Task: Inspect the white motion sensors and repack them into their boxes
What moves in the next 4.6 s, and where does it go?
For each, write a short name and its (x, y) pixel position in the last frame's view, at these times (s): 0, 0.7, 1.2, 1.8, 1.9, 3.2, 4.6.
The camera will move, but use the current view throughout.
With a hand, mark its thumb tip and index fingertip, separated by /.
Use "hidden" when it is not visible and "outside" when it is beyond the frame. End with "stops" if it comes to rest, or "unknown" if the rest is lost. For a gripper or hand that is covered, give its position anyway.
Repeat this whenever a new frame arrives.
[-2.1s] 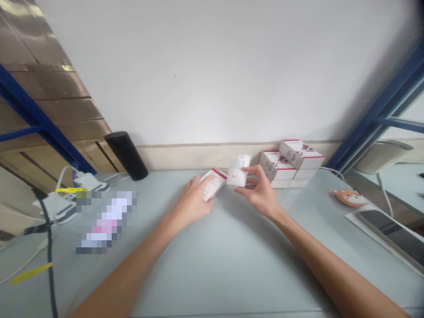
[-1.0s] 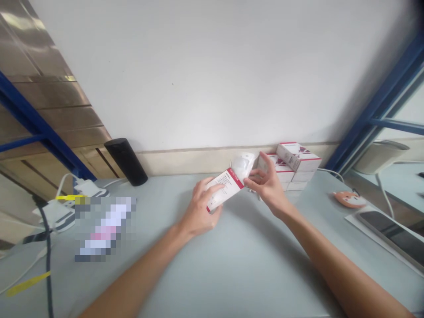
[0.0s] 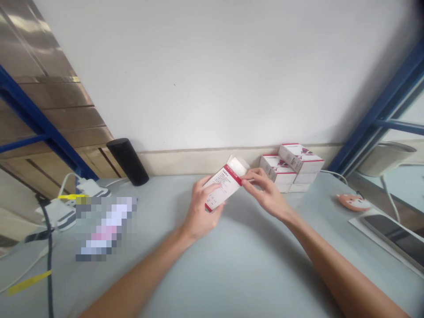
white and red sensor box: (223, 186) (227, 200) (226, 205) (227, 202) (230, 202) (226, 207) (228, 206)
white motion sensor: (233, 175) hidden hidden (226, 190) (228, 192) hidden hidden
small white mounting bracket: hidden hidden hidden (254, 192) (256, 191) (231, 192) (224, 192)
left hand: (220, 202)/(221, 186) (227, 203)/(226, 188) (217, 197)/(221, 189) (224, 201)/(216, 182) (226, 202)/(218, 186) (228, 205)/(218, 193) (223, 204)/(218, 188)
right hand: (242, 183)/(239, 183) (238, 193)/(238, 171) (236, 197)/(234, 175) (251, 186)/(248, 185) (255, 192)/(250, 190) (239, 198)/(237, 191) (255, 195)/(246, 190)

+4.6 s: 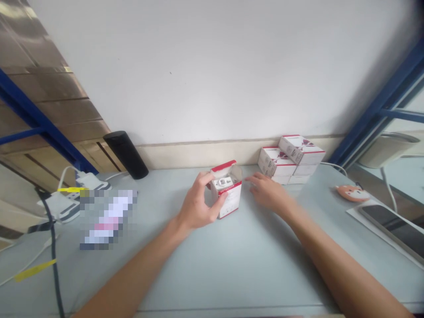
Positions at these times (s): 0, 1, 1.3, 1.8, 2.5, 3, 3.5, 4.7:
white and red sensor box: (227, 196) (227, 198) (225, 198) (225, 198) (227, 197) (224, 198) (225, 198) (211, 193)
small white mounting peg: (250, 185) (233, 181) (234, 181) hidden hidden hidden hidden hidden
left hand: (223, 195)/(218, 179) (222, 194)/(217, 196) (221, 190)/(217, 192) (226, 198)/(222, 195) (223, 188)/(226, 167) (218, 183)/(207, 177) (217, 188)/(225, 183) (199, 184)/(203, 180)
right hand: (255, 187)/(246, 182) (243, 179)/(232, 178) (242, 179)/(236, 176) (248, 181)/(235, 179) (240, 178)/(236, 176) (234, 186)/(232, 178) (235, 189)/(234, 189) (215, 213)/(210, 193)

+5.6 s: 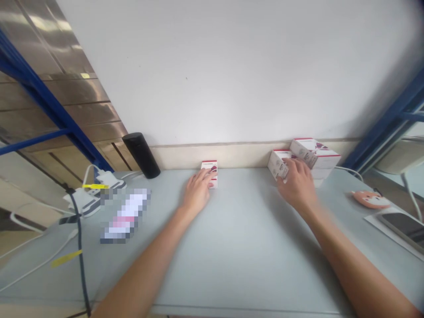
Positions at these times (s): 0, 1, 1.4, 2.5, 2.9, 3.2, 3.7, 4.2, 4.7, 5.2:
white and red sensor box: (284, 164) (241, 173) (239, 186) (241, 192) (239, 188) (237, 184) stops
small white mounting bracket: hidden hidden hidden (244, 193) (244, 187) (239, 183) stops
small white mounting peg: hidden hidden hidden hidden hidden (251, 182) (250, 183) (260, 183) (266, 186) (266, 186)
left hand: (206, 183)/(217, 175) (225, 179)/(220, 169) (239, 192)/(232, 171) (244, 204)/(242, 184) (240, 196)/(239, 191) (237, 192)/(241, 192) (237, 192)/(242, 191) (234, 191)/(239, 190) (234, 191)/(238, 191) (234, 194)/(243, 194)
right hand: (282, 176)/(282, 160) (264, 169)/(260, 166) (250, 186)/(246, 171) (257, 184)/(252, 180) (267, 182)/(251, 179) (256, 191)/(248, 180) (253, 188)/(247, 181) (260, 184)/(259, 182) (273, 185)/(267, 185) (247, 194)/(239, 184)

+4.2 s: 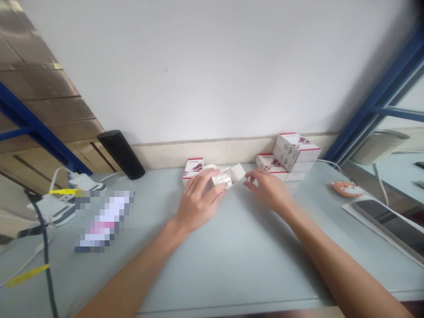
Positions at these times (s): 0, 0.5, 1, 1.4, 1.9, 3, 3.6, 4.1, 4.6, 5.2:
white and red sensor box: (221, 181) (220, 181) (218, 182) (215, 180) (216, 180) (230, 187) (227, 184) (230, 168) (224, 175) (224, 175)
white motion sensor: hidden hidden hidden hidden hidden hidden (250, 169) (273, 160) (255, 176) (228, 192)
clear plastic bag: hidden hidden hidden hidden hidden hidden (252, 168) (277, 159) (258, 173) (231, 185)
small white mounting bracket: (224, 180) (224, 181) (225, 183) (236, 168) (236, 192) stops
left hand: (219, 190)/(224, 189) (219, 189)/(222, 189) (220, 193)/(228, 193) (219, 188)/(220, 187) (218, 188)/(221, 183) (222, 196)/(229, 176) (216, 192)/(224, 175) (231, 179)/(232, 160) (233, 187)/(234, 171) (220, 189)/(230, 188)
right hand: (246, 181)/(246, 179) (260, 181)/(254, 181) (232, 193)/(224, 183) (245, 172)/(246, 169) (245, 175)/(243, 177) (241, 175)/(238, 176) (262, 157)/(257, 162) (305, 146)/(291, 151) (282, 153)/(276, 157) (243, 174)/(239, 173)

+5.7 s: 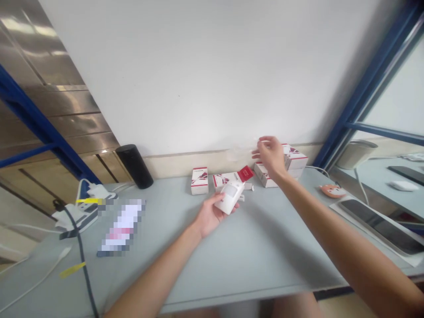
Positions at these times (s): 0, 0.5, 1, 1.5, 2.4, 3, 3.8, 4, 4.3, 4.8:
white motion sensor: (229, 196) (226, 196) (234, 207) (242, 225) (239, 216) (235, 211) stops
clear plastic bag: (242, 154) (229, 180) hidden hidden hidden hidden hidden hidden hidden hidden
left hand: (226, 195)/(230, 191) (218, 192)/(229, 186) (226, 204)/(240, 199) (235, 216)/(252, 222) (232, 202)/(248, 211) (227, 204)/(240, 203) stops
right hand: (259, 144)/(257, 140) (239, 175)/(236, 178) (242, 175)/(245, 185) (293, 146)/(290, 150) (309, 138)/(306, 146) (274, 156)/(276, 146) (277, 155)/(287, 140) (279, 156)/(291, 138) (280, 157)/(290, 138) (278, 157)/(288, 141)

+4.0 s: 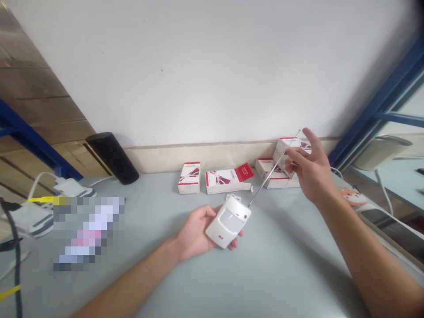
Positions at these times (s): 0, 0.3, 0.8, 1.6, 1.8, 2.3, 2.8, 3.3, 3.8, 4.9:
white motion sensor: (229, 223) (229, 223) (227, 222) (225, 215) (223, 212) (215, 204) (215, 203) (209, 197) (199, 192) (205, 198)
left hand: (218, 213)/(237, 214) (217, 214)/(236, 215) (217, 214)/(236, 213) (216, 208)/(233, 209) (213, 207)/(230, 203) (207, 199)/(220, 193) (207, 199)/(219, 191) (200, 195)/(213, 188) (193, 192)/(202, 183) (198, 194)/(209, 189)
right hand: (287, 151)/(304, 129) (288, 153)/(302, 129) (286, 153)/(299, 132) (255, 171)/(262, 160) (243, 184)/(248, 171) (229, 200)/(230, 185) (231, 204)/(230, 184) (251, 179)/(243, 175) (229, 176)/(227, 176) (256, 172)/(250, 174)

